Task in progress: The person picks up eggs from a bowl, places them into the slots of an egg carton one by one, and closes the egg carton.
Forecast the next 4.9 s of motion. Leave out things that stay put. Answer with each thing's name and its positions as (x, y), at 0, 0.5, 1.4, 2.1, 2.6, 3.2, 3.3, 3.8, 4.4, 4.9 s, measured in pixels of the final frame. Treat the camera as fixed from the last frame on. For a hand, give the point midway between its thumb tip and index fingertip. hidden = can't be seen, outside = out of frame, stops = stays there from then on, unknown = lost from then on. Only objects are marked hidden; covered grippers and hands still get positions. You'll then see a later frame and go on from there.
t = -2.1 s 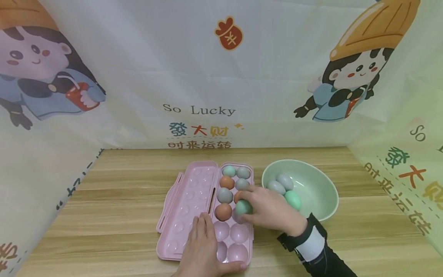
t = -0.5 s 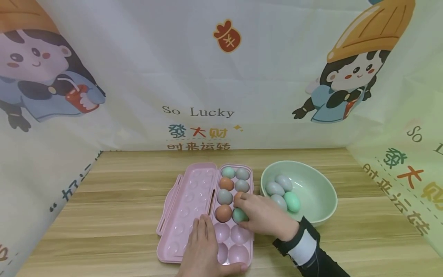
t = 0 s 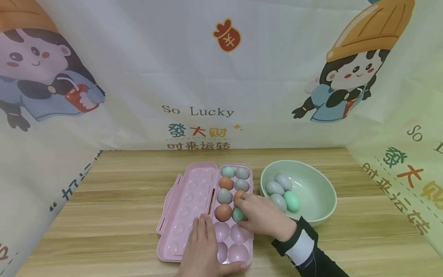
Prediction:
left hand: (220, 232) (222, 229) (220, 239) (206, 216) (209, 209) stops
right hand: (233, 212) (232, 213) (233, 207) (255, 194) (287, 185) (282, 190) (282, 191) (280, 193) stops

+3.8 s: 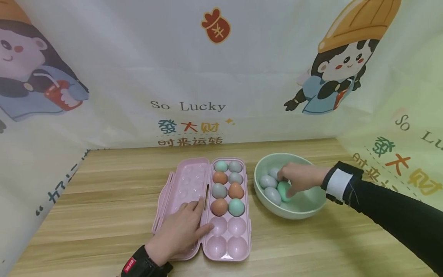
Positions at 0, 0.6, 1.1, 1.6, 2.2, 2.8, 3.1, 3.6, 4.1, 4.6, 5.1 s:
bright green egg: (285, 192) (284, 190) (283, 189) (284, 189) (286, 189) (283, 187) (283, 186) (285, 184) (285, 182) (281, 181) (275, 176)
right hand: (274, 187) (274, 187) (273, 188) (275, 188) (274, 189) (273, 186) (274, 185) (275, 182) (275, 180) (270, 178) (261, 175)

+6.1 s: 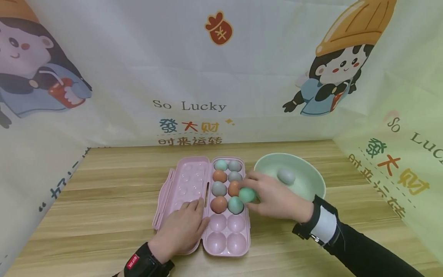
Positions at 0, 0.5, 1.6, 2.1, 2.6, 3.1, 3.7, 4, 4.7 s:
bright green egg: (247, 195) (236, 207) (218, 222) stops
right hand: (236, 193) (227, 204) (211, 216) (210, 216) (212, 215) (230, 193) (254, 181) (260, 182) (267, 186)

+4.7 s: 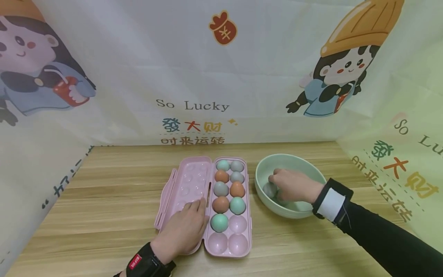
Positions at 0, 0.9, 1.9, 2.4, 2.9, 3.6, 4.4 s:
gray egg: (270, 189) hidden (270, 193) (269, 193) (268, 192) (270, 186) (270, 178)
right hand: (269, 187) (261, 189) (264, 190) (263, 189) (262, 189) (260, 183) (259, 176)

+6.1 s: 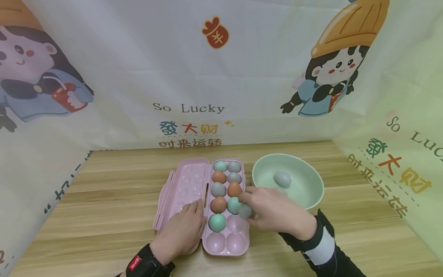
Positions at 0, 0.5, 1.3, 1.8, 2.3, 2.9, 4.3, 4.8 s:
gray egg: (245, 211) (237, 219) (234, 224) stops
right hand: (240, 207) (235, 214) (232, 216) (230, 216) (230, 216) (227, 214) (275, 184) (277, 178)

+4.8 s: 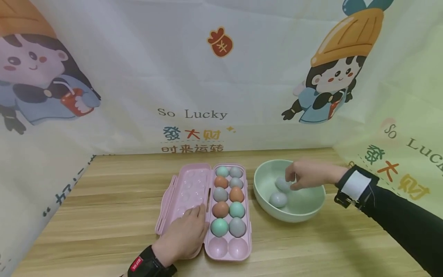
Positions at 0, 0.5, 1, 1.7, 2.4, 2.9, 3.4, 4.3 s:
gray egg: (278, 200) (278, 200) (277, 202) (272, 201) (271, 197) stops
right hand: (279, 183) (274, 192) (271, 199) (267, 198) (264, 194) (258, 193) (261, 195) (262, 194)

